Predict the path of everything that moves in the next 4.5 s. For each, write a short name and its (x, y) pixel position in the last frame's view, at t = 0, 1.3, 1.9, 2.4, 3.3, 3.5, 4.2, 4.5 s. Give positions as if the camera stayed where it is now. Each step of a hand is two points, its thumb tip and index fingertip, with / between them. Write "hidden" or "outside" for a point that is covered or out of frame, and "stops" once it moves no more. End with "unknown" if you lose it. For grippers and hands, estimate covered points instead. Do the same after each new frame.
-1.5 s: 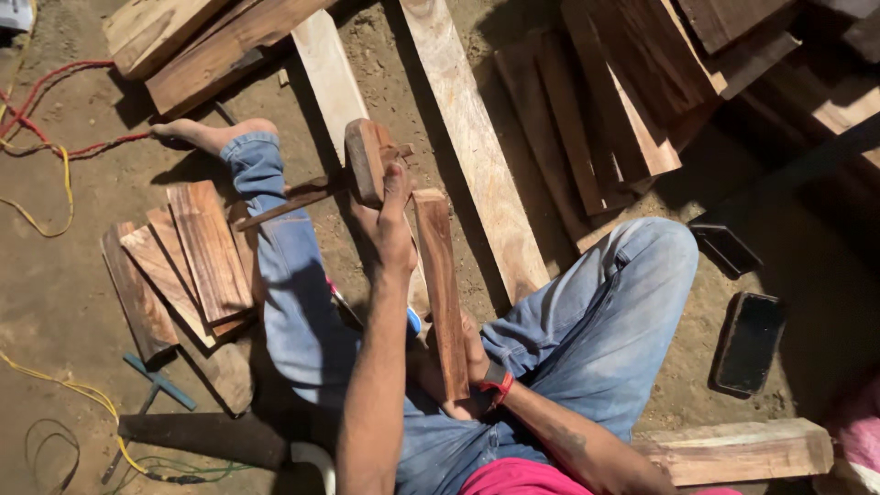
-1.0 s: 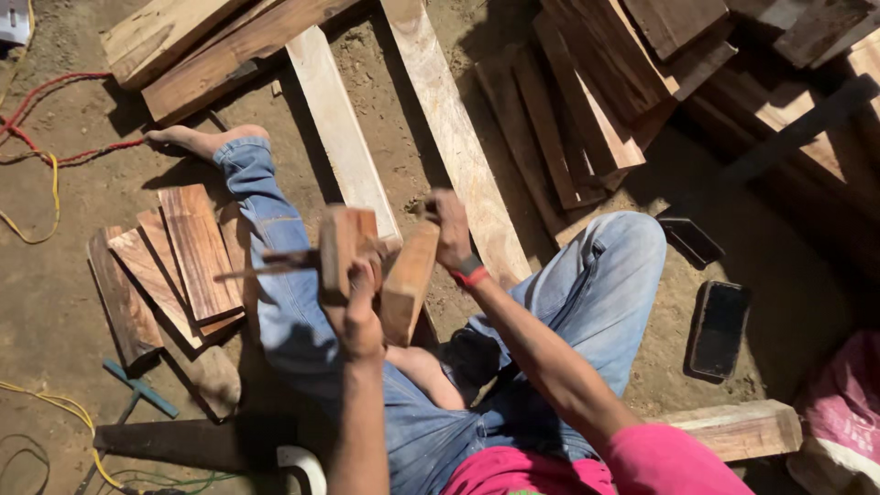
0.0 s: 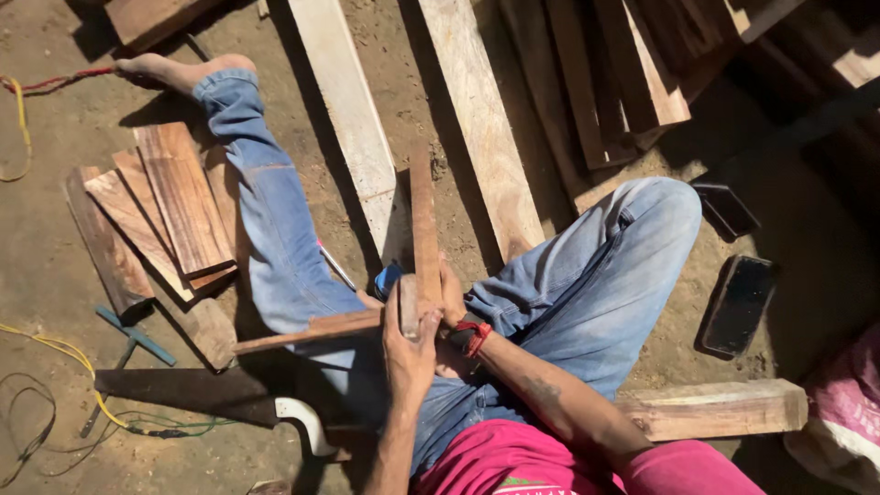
wooden marking gauge: (390, 315) (390, 238) (398, 308) (395, 352) (402, 231) (395, 157) (394, 147) (392, 140)
dark brown wooden block: (425, 231) (423, 225) (430, 226) (427, 231) (433, 246) (432, 261) (432, 249) (431, 248)
left hand: (435, 303)/(401, 275) (431, 236)/(394, 200) (438, 314)/(405, 281) (435, 353)/(403, 322) (439, 218)/(406, 192) (431, 158)/(402, 137) (434, 134)/(398, 107) (434, 134)/(399, 101)
right hand: (439, 242)/(409, 257) (433, 239)/(406, 237) (424, 265)/(410, 266) (435, 244)/(411, 256) (436, 275)/(424, 252) (437, 283)/(424, 258) (438, 271)/(417, 261) (435, 274)/(421, 261)

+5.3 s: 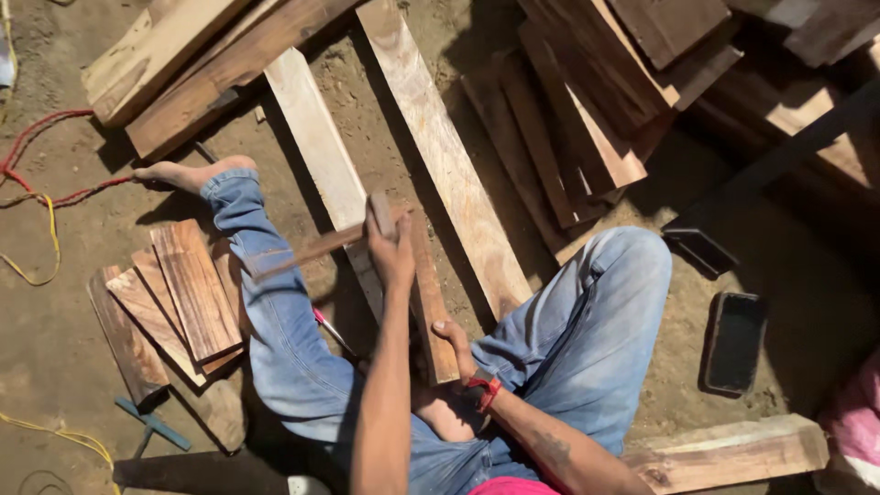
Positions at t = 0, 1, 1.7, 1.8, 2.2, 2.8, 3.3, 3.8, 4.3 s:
wooden marking gauge: (369, 226) (197, 360) (254, 342) (254, 343) (255, 343) (315, 340) (376, 335) (386, 345) (398, 363)
dark brown wooden block: (430, 296) (105, 351) stops
reddish wooden block: (600, 62) (590, 10) outside (510, 23) (467, 136) (421, 275) (417, 296) (425, 302) (424, 291)
left hand: (411, 216)/(369, 195) (239, 336)/(177, 348) (287, 330)/(231, 329) (284, 330)/(230, 330) (285, 329)/(231, 327) (367, 332)/(312, 316) (422, 334)/(382, 313) (432, 347)/(386, 325) (432, 358)/(399, 338)
right hand: (439, 327)/(423, 325) (640, 20)/outside (578, 5)/outside (558, 2)/outside (498, 170)/(496, 178) (447, 330)/(454, 303) (451, 313)/(440, 301) (446, 318)/(433, 300) (440, 305)/(418, 312)

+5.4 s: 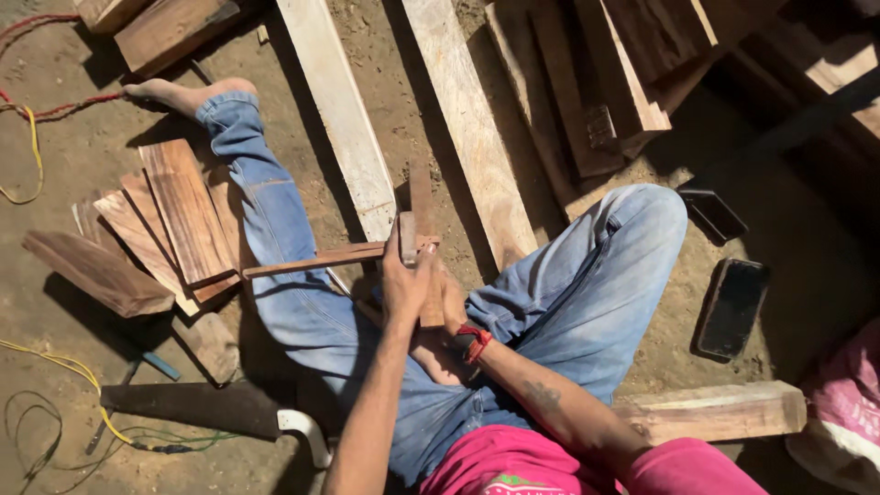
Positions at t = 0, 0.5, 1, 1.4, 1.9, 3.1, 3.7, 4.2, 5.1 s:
wooden marking gauge: (393, 246) (393, 229) (393, 266) (397, 328) (396, 273) (366, 269) (349, 237) (347, 200) (340, 190)
reddish wooden block: (426, 245) (427, 246) (427, 242) (425, 242) (427, 244) (404, 276) (405, 287) (408, 277) (404, 276)
left hand: (430, 246)/(400, 217) (430, 238)/(397, 204) (430, 268)/(402, 237) (439, 333)/(406, 302) (435, 271)/(401, 235) (404, 260)/(366, 241) (392, 225)/(361, 206) (384, 185)/(342, 160) (377, 175)/(336, 153)
right hand: (419, 263)/(405, 257) (429, 257)/(411, 251) (433, 265)/(418, 258) (430, 256)/(416, 253) (429, 253)/(411, 255) (412, 319)/(410, 267) stops

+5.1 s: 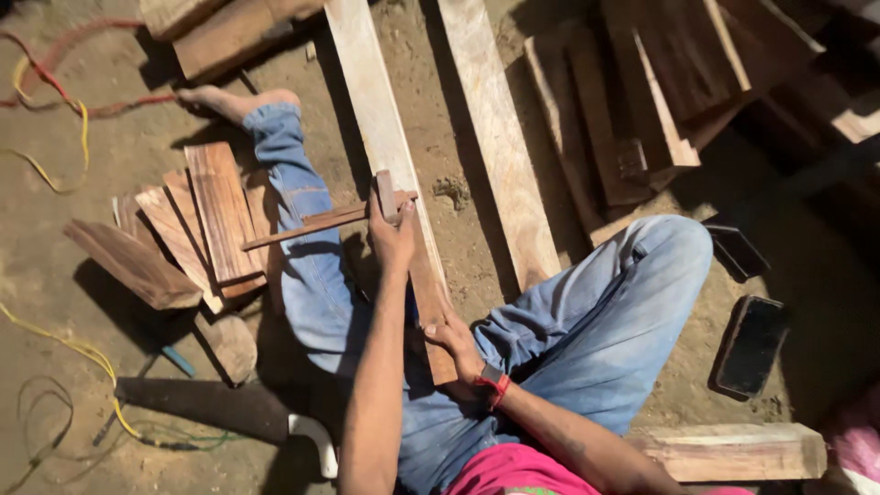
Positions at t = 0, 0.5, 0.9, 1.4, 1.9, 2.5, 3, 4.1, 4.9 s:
wooden marking gauge: (374, 203) (290, 234) (352, 296) (410, 337) (417, 286) (418, 271) (417, 270) (404, 327) (382, 253)
reddish wooden block: (428, 292) (390, 260) (424, 251) (447, 260) (448, 261) (448, 261) (447, 259) (436, 263) (429, 308)
left hand: (410, 192)/(373, 168) (295, 255)/(303, 227) (401, 277)/(350, 273) (446, 337)/(419, 312) (455, 293)/(436, 271) (456, 274)/(426, 243) (456, 277)/(423, 241) (445, 328)/(411, 297) (422, 243)/(385, 224)
right hand: (435, 332)/(434, 288) (441, 279)/(434, 220) (450, 241)/(454, 207) (461, 288)/(430, 303) (459, 287)/(431, 291) (453, 283)/(426, 281) (451, 278)/(426, 274) (441, 290)/(420, 293) (445, 327)/(421, 328)

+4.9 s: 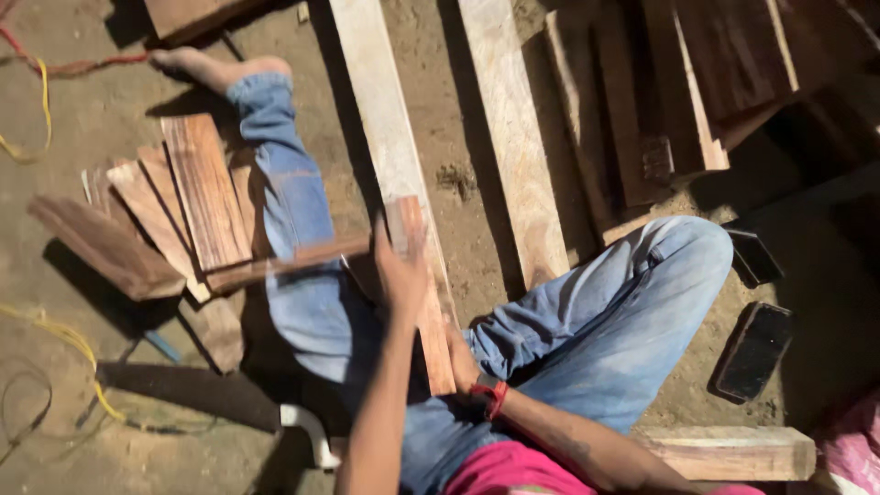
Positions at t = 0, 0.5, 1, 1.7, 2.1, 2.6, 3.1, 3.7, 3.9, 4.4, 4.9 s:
wooden marking gauge: (380, 242) (383, 272) (384, 274) (370, 198) (380, 257) (383, 260) (375, 193) (379, 250) (304, 234) (195, 273) (284, 278)
reddish wooden block: (426, 296) (425, 296) (424, 288) (422, 285) (424, 292) (426, 289) (427, 289) (436, 281) (366, 267) (147, 224) (147, 224)
brown wooden block with pale edge: (740, 58) (740, 58) (740, 58) (740, 58) (740, 58) (740, 58) (740, 58) (740, 58) (740, 58) outside outside
left hand: (423, 233)/(383, 210) (423, 255)/(391, 232) (428, 251)/(390, 226) (410, 179)/(373, 151) (419, 241)/(379, 220) (423, 250)/(384, 228) (414, 183)/(377, 159) (443, 262)/(387, 232) (369, 246)/(314, 224) (242, 270)/(176, 262) (310, 273)/(268, 259)
right hand: (442, 316)/(417, 316) (442, 317)/(414, 319) (441, 309)/(416, 308) (436, 307)/(411, 314) (440, 311)/(412, 323) (442, 308)/(415, 311) (439, 309)/(413, 316) (443, 298)/(422, 298) (433, 295)/(420, 277) (726, 54)/(799, 11) (667, 61)/(738, 22)

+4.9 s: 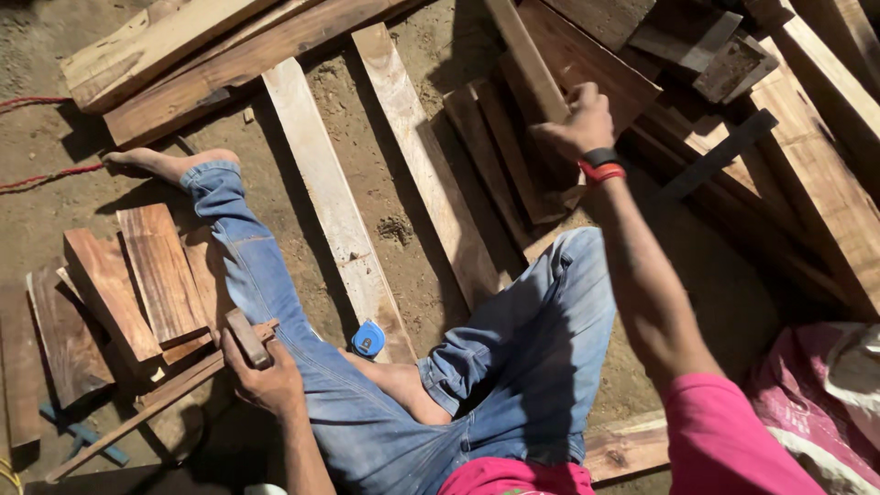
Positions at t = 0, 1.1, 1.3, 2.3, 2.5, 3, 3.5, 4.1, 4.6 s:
wooden marking gauge: (241, 345) (360, 335) (332, 329) (341, 354) (344, 347) (336, 330) (345, 330) (343, 337) (352, 404)
brown wooden block with pale edge: (533, 76) (423, 336) (375, 303) (368, 307) stops
left hand: (267, 337)/(224, 328) (419, 387)/(367, 306) (391, 334)/(358, 310) (379, 345)/(347, 323) (384, 347)/(352, 326) (376, 320)/(344, 300) (379, 320)/(337, 294) (383, 338)/(350, 318) (392, 393)/(361, 375)
right hand: (539, 124)/(579, 93) (479, 261)/(438, 229) (408, 290)/(385, 300) (391, 331)/(369, 336) (388, 333)/(369, 333) (389, 329)/(366, 335) (385, 322)/(363, 328) (387, 328)/(366, 335) (392, 321)/(373, 338)

